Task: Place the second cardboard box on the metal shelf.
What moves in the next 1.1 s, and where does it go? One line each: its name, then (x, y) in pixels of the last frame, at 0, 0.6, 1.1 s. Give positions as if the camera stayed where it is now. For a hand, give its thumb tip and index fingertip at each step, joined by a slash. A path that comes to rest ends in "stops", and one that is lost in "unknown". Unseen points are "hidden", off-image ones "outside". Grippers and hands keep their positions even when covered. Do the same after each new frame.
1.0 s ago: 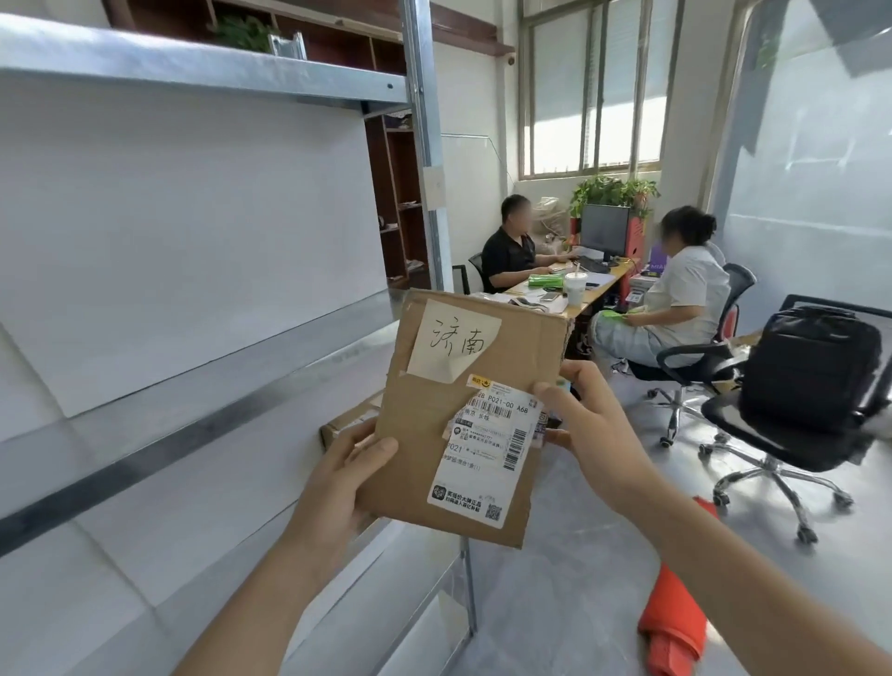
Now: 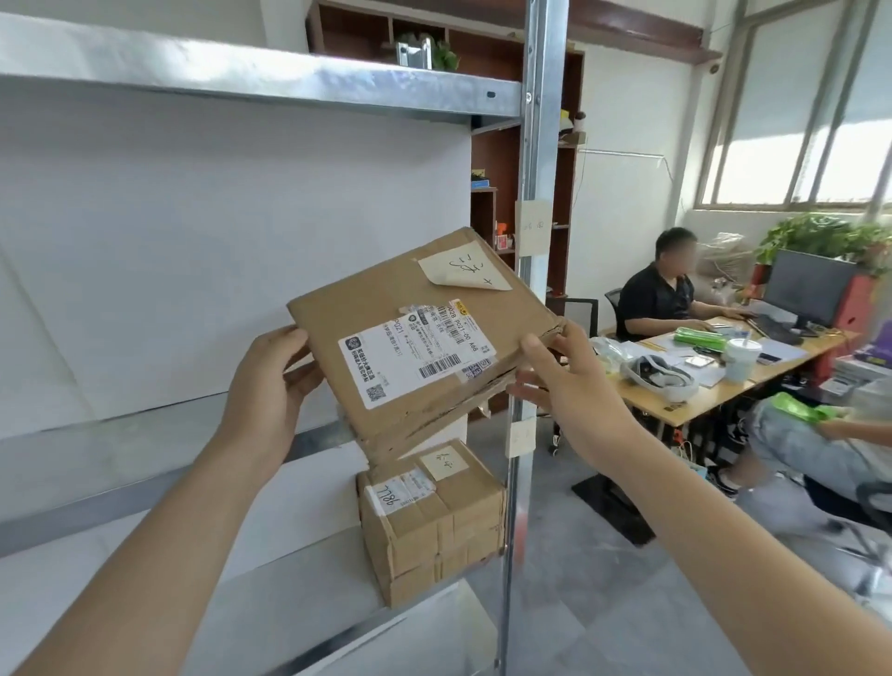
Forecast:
flat cardboard box with shipping label and handwritten note: (422, 342) (414, 325) (428, 331)
left hand: (300, 335)/(324, 329) (331, 305)/(361, 307) (361, 305)/(381, 310)
right hand: (526, 333)/(531, 317) (497, 308)/(497, 314) (471, 327)/(470, 306)

